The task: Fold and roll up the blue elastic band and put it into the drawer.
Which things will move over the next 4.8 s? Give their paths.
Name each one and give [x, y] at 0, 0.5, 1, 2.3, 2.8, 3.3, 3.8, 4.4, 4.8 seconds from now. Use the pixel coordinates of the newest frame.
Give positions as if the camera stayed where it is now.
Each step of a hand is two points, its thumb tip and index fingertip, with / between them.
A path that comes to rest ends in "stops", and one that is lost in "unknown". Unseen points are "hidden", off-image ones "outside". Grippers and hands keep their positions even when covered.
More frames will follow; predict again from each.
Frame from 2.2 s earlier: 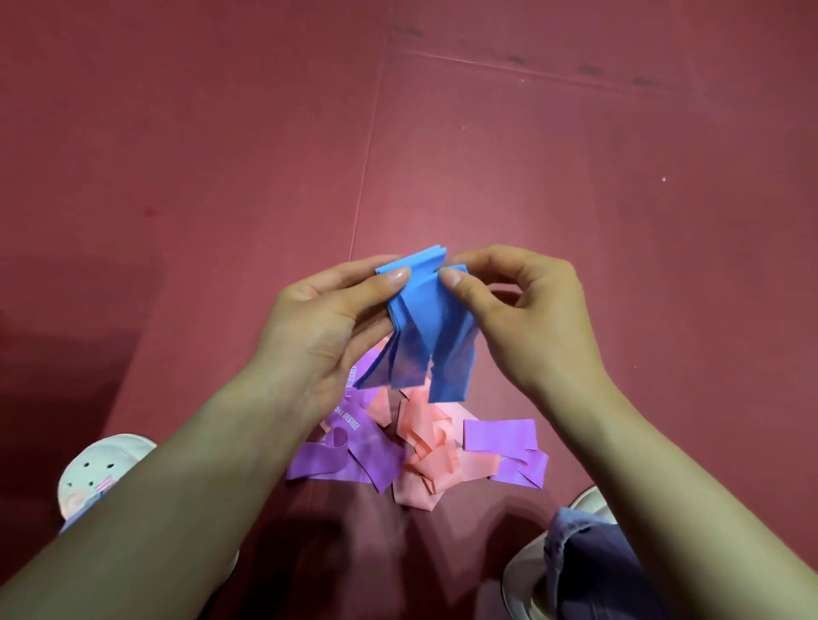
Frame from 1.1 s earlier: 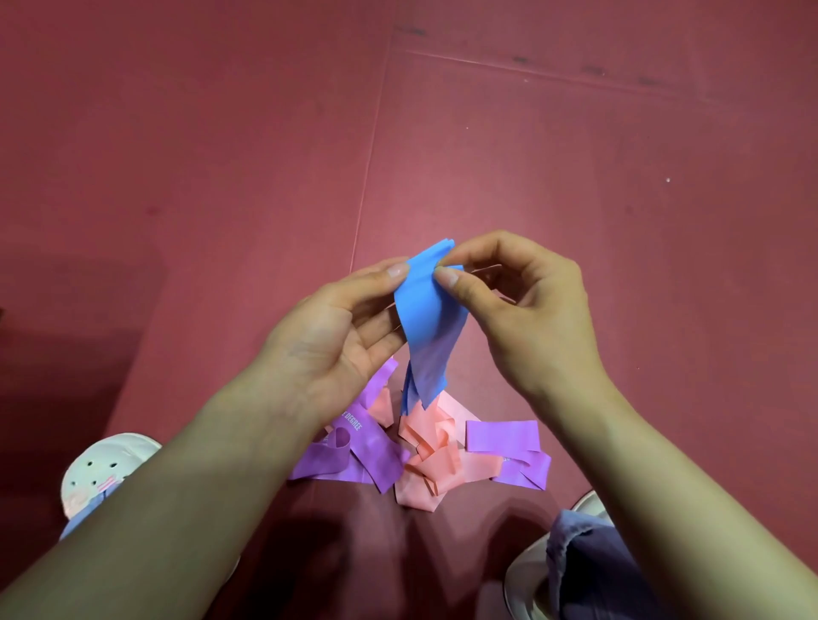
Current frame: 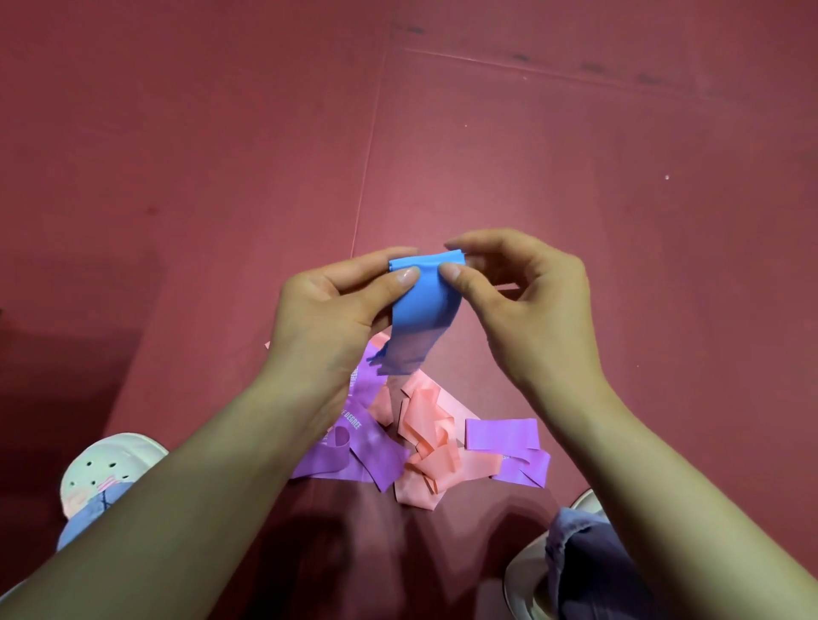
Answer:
blue elastic band: [422, 307] [415, 331] [419, 304] [437, 325] [408, 309] [421, 301] [422, 296] [418, 290] [435, 307]
left hand: [410, 278]/[417, 252] [412, 275]/[423, 250] [412, 279]/[414, 252] [418, 293]/[428, 269] [406, 275]/[407, 251] [409, 268]/[399, 221] [414, 274]/[410, 209] [415, 249]/[434, 234] [421, 256]/[434, 282]
right hand: [446, 266]/[446, 245] [448, 265]/[439, 245] [451, 260]/[437, 241] [453, 261]/[452, 260] [439, 270]/[436, 231] [452, 254]/[433, 264] [455, 228]/[450, 289] [434, 253]/[438, 238] [442, 233]/[440, 260]

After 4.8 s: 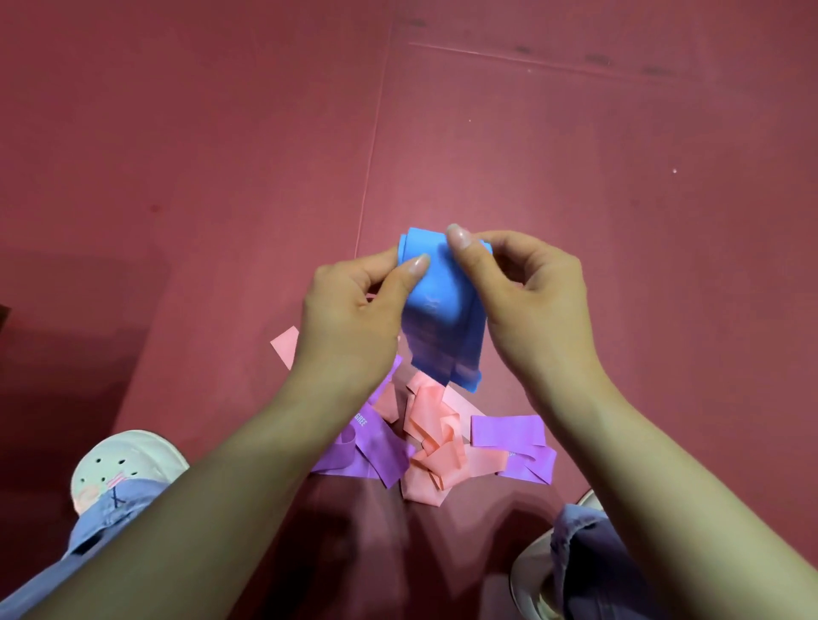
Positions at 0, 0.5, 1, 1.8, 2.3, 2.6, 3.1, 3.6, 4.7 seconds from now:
blue elastic band: [444, 304] [428, 291] [433, 303] [442, 332] [449, 334] [431, 318] [443, 336] [460, 330] [456, 328]
left hand: [429, 254]/[442, 280] [402, 239]/[442, 273] [414, 235]/[444, 265] [456, 262]/[464, 249] [459, 271]/[460, 249] [467, 277]/[454, 231] [454, 274]/[468, 254] [468, 318]/[467, 252] [465, 295]/[466, 253]
right hand: [450, 230]/[448, 258] [427, 264]/[446, 232] [463, 229]/[490, 249] [442, 241]/[425, 257] [442, 245]/[416, 265] [455, 250]/[417, 246] [445, 261]/[396, 262] [446, 261]/[394, 272] [467, 251]/[429, 245]

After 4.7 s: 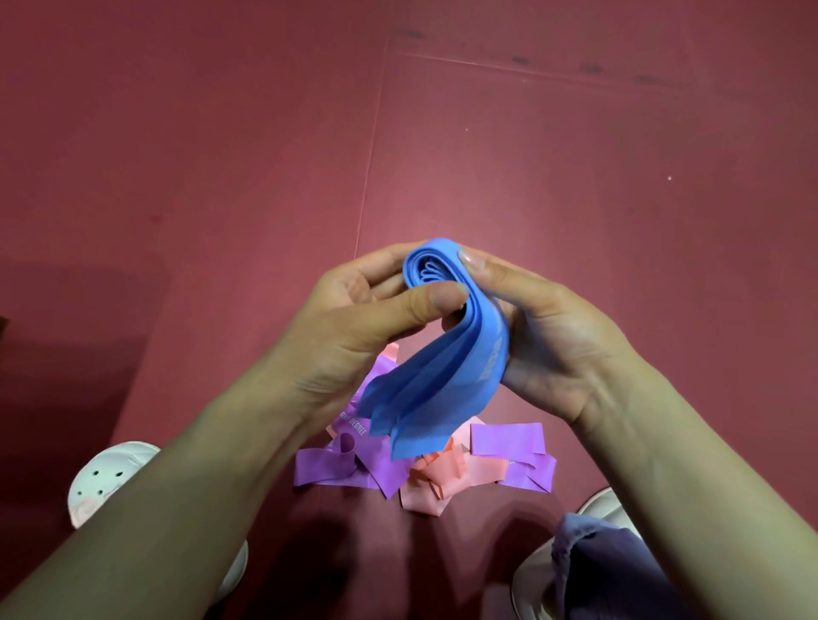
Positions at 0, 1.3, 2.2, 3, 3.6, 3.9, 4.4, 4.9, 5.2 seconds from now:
blue elastic band: [454, 343] [442, 316] [431, 284] [409, 275] [403, 276] [381, 272] [404, 279] [428, 309] [425, 312]
left hand: [462, 311]/[463, 266] [425, 280]/[424, 248] [428, 249]/[425, 264] [393, 235]/[411, 259] [456, 276]/[398, 245] [451, 269]/[384, 242] [457, 309]/[416, 252] [471, 349]/[440, 270] [449, 338]/[442, 270]
right hand: [464, 266]/[427, 260] [426, 287]/[449, 267] [440, 260]/[441, 253] [424, 282]/[437, 237] [409, 294]/[447, 266] [411, 309]/[433, 280] [433, 252]/[414, 279] [409, 301]/[411, 316] [407, 280]/[395, 317]

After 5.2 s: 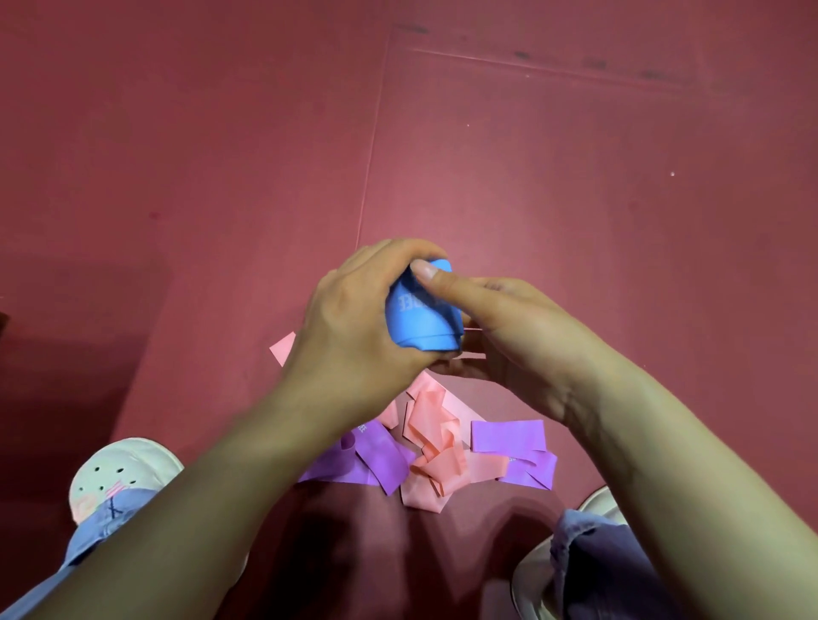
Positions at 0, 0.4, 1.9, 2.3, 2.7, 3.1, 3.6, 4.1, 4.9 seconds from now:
blue elastic band: [424, 308] [431, 311] [427, 309] [417, 307] [411, 293] [420, 295] [417, 292] [424, 299] [411, 300]
left hand: [448, 334]/[442, 265] [473, 359]/[444, 271] [466, 352]/[441, 265] [447, 334]/[431, 281] [471, 324]/[437, 257] [475, 340]/[437, 249] [482, 336]/[436, 242] [492, 352]/[446, 252] [469, 328]/[438, 271]
right hand: [406, 275]/[394, 313] [392, 306]/[405, 309] [398, 318]/[396, 331] [395, 318]/[397, 326] [407, 294]/[398, 311] [412, 299]/[407, 313] [415, 294]/[407, 307] [419, 297]/[417, 310] [396, 302]/[398, 331]

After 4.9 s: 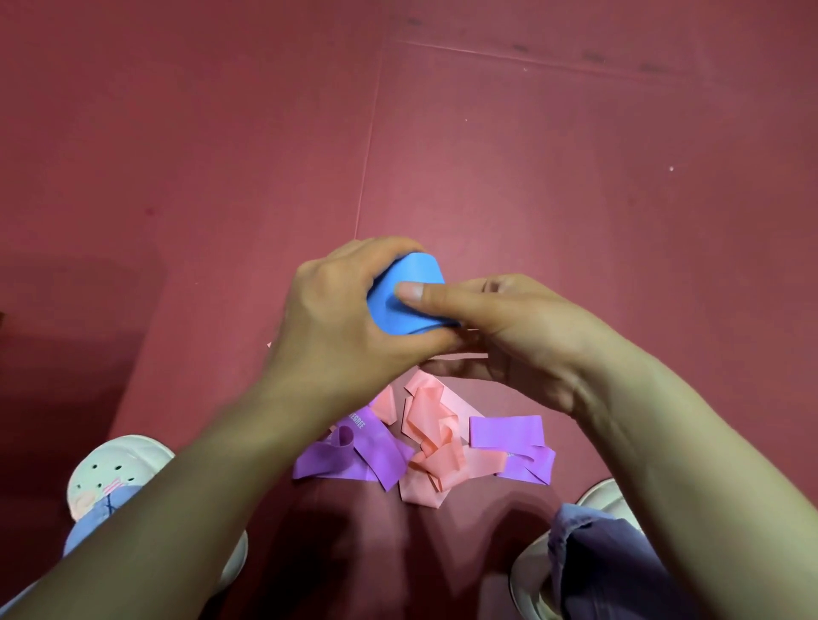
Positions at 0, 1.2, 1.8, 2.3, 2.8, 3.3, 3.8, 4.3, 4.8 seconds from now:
blue elastic band: [408, 295] [429, 281] [427, 290] [400, 280] [400, 276] [396, 284] [415, 271] [420, 267] [404, 252]
left hand: [466, 323]/[435, 266] [391, 252]/[374, 261] [392, 262]/[426, 275] [380, 243]/[391, 249] [380, 241]/[424, 249] [367, 226]/[367, 238] [389, 255]/[422, 268] [400, 256]/[434, 241] [386, 235]/[409, 219]
right hand: [392, 298]/[395, 327] [430, 281]/[429, 281] [413, 300]/[428, 274] [391, 300]/[402, 259] [399, 311]/[404, 250] [383, 306]/[386, 268] [395, 302]/[403, 260] [404, 283]/[430, 236] [409, 275]/[405, 233]

